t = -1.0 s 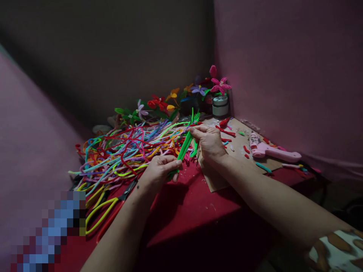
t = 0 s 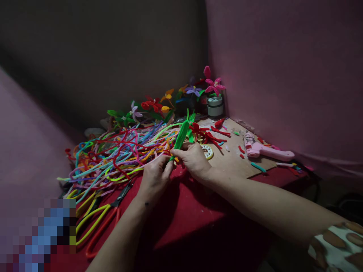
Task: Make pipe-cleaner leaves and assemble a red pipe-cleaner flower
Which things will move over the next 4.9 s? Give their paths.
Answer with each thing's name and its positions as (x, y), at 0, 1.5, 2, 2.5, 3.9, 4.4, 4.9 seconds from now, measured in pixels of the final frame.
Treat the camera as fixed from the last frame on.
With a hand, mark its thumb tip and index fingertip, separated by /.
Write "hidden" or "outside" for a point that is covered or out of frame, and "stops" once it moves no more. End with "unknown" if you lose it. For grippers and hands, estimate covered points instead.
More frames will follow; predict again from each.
green pipe-cleaner leaf: (181, 137) (185, 135) (184, 138) (186, 139) (186, 142) stops
left hand: (175, 162)/(176, 164) (187, 149)/(181, 156) (187, 154)/(186, 157) (186, 152)/(185, 152) (187, 129)/(184, 120) (186, 128)/(186, 124) (185, 129)/(186, 125)

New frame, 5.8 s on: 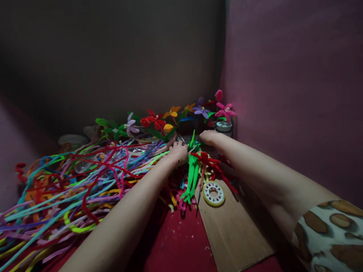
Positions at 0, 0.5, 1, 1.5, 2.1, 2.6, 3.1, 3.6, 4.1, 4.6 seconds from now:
pair of long green pipe cleaners: hidden hidden hidden (195, 134) (209, 70) (133, 167) (124, 189) (141, 185) (147, 188) (152, 194)
left hand: (188, 152)/(189, 149) (190, 153)/(188, 149) (189, 153)/(188, 148) (190, 152)/(187, 147) (187, 152)/(185, 148) (190, 168)/(190, 143) (133, 208)/(131, 177) (122, 186)/(125, 184) (125, 188)/(128, 187) (133, 192)/(134, 191)
right hand: (204, 143)/(202, 141) (200, 139)/(199, 139) (195, 137)/(197, 138) (192, 136)/(193, 135) (238, 42)/(233, 49) (213, 124)/(209, 128) (201, 155)/(200, 159) (201, 159)/(198, 156) (205, 157)/(202, 159) (207, 154)/(200, 153)

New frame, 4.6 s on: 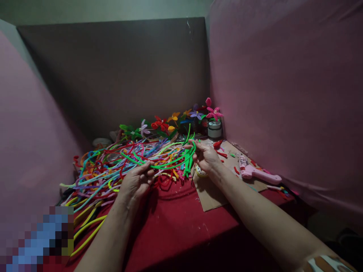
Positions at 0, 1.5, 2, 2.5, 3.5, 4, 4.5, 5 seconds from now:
pair of long green pipe cleaners: (161, 165) (161, 165) (161, 164) (157, 157) (157, 158) (163, 144) (170, 151) (172, 153)
left hand: (150, 165)/(151, 164) (146, 165)/(147, 163) (145, 166)/(145, 163) (139, 164)/(140, 161) (133, 160)/(137, 162) (133, 160)/(136, 159) (141, 160)/(143, 160) (148, 160)/(147, 161)
right hand: (195, 141)/(190, 141) (194, 145)/(191, 146) (194, 146)/(190, 143) (194, 147)/(196, 143) (203, 145)/(209, 144) (188, 150)/(189, 147) (178, 148)/(178, 147) (179, 150)/(180, 150)

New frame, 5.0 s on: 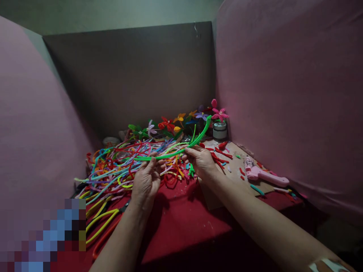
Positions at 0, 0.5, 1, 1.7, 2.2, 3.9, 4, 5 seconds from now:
pair of long green pipe cleaners: (179, 152) (182, 153) (174, 165) (177, 158) (176, 167) (188, 162) (189, 163) (177, 167)
left hand: (156, 158)/(154, 158) (177, 161)/(178, 160) (170, 164)/(169, 165) (167, 165)/(164, 167) (177, 166)/(174, 166) (191, 177)/(194, 168) (190, 173)/(193, 170) (161, 141)/(158, 140)
right hand: (185, 149)/(186, 149) (182, 154)/(180, 154) (174, 167)/(169, 166) (194, 143)/(195, 143) (178, 164)/(179, 164) (186, 154)/(182, 154) unknown

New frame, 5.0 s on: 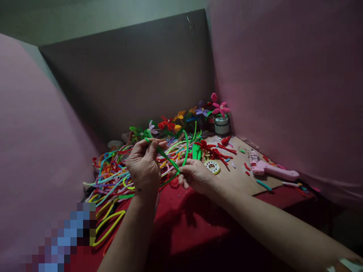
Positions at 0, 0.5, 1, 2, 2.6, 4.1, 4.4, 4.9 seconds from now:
pair of long green pipe cleaners: (177, 168) (177, 163) (178, 155) (171, 156) (159, 153) (157, 149) (156, 151) (162, 155)
left hand: (159, 142)/(155, 141) (144, 139)/(139, 140) (181, 154)/(183, 153) (171, 154)/(169, 153) (161, 149)/(160, 149) (156, 144)/(155, 146) (159, 146)/(158, 146) (165, 150)/(165, 151)
right hand: (179, 171)/(177, 166) (180, 164)/(180, 163) (182, 158)/(181, 155) (187, 158)/(180, 157) (182, 199)/(170, 184) (191, 182)/(189, 191) (200, 171)/(193, 173) (168, 162)/(168, 163)

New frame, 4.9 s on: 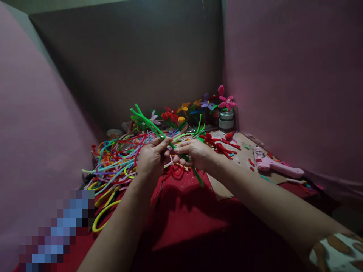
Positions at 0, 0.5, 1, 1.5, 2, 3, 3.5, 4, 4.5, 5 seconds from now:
pair of long green pipe cleaners: (168, 144) (168, 147) (176, 149) (177, 151) (175, 154) (172, 158) (172, 155) (174, 154) (171, 157) (169, 161)
left hand: (172, 139)/(172, 141) (171, 144)/(170, 147) (178, 146)/(174, 151) (177, 153)/(181, 148) (175, 157)/(173, 161) (173, 158)/(174, 156) (175, 157)/(173, 160) (174, 154)/(173, 157) (170, 153)/(167, 161) (165, 153)/(162, 160)
right hand: (175, 153)/(174, 153) (173, 153)/(174, 159) (181, 152)/(182, 156) (184, 153)/(183, 156) (179, 160)/(184, 163) (179, 160)/(180, 165) (178, 161)/(181, 170) (179, 160)/(181, 170) (174, 163)/(178, 173) (185, 181)/(188, 187)

